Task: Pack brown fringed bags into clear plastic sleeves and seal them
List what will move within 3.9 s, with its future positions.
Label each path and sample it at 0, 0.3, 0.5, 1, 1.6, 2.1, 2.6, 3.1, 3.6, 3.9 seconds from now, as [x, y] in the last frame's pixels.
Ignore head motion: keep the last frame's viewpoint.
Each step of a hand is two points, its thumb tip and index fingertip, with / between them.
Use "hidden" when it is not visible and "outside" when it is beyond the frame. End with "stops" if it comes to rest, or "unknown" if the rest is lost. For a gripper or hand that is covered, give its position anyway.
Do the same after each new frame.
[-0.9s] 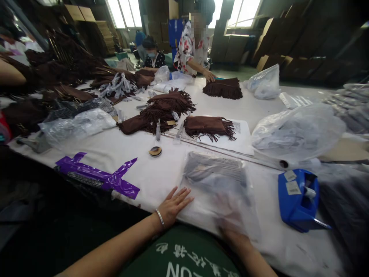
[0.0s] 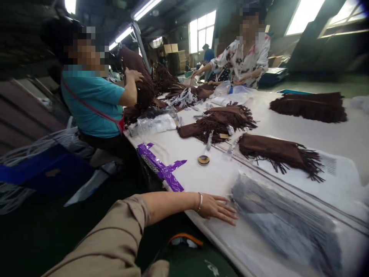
clear plastic sleeve with a bag inside: [285, 227] [273, 234] [267, 236] [276, 241] [272, 233] [273, 233] [273, 236] [271, 232] [261, 224] [264, 226]
left hand: [212, 217]/[236, 230] [222, 207]/[225, 208] [222, 200]/[219, 202] [259, 228]/[255, 225] [259, 224]/[253, 221] [258, 224]/[253, 221] [257, 222]/[253, 221] [255, 220]/[253, 220] [231, 203]/[229, 201] [230, 201]/[227, 202]

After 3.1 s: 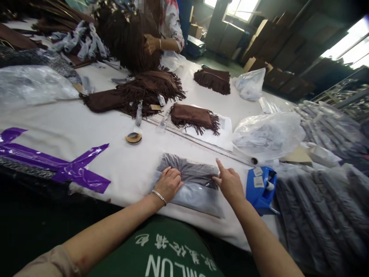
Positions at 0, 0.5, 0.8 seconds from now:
left hand: [183, 183]/[182, 183] [164, 177]/[162, 177] [163, 176]/[161, 178]
right hand: [210, 180]/[214, 162] [197, 173]/[197, 177] [167, 181]/[170, 178]

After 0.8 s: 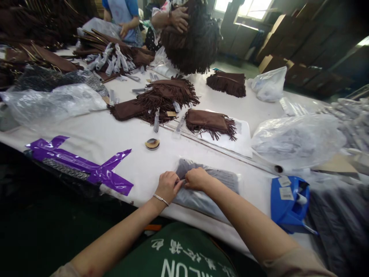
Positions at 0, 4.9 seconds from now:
brown fringed bag: [129, 110] [195, 168]
left hand: [181, 181]/[179, 183] [200, 205]/[202, 201]
right hand: [185, 187]/[188, 183] [214, 166]/[209, 171]

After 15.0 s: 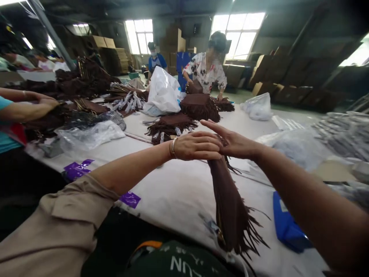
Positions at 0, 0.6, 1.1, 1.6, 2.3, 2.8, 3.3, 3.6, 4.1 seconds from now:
brown fringed bag: [229, 204] [238, 260] [234, 176] [239, 181] [211, 179] [212, 202] [211, 201] [210, 199] [202, 201]
left hand: [210, 158]/[218, 161] [228, 206]/[242, 204] [186, 192]/[192, 166] [202, 182]/[202, 179] [180, 180]/[188, 178] [191, 209]/[193, 205] [169, 180]/[171, 179] [174, 207]/[178, 204] [166, 200]/[168, 195]
right hand: [211, 149]/[203, 123] [224, 186]/[209, 169] [232, 169]/[232, 162] [253, 156]/[248, 148] [242, 199]/[237, 195] [256, 226]/[248, 220] [204, 210]/[202, 195] [187, 194]/[184, 185] [168, 208]/[167, 206]

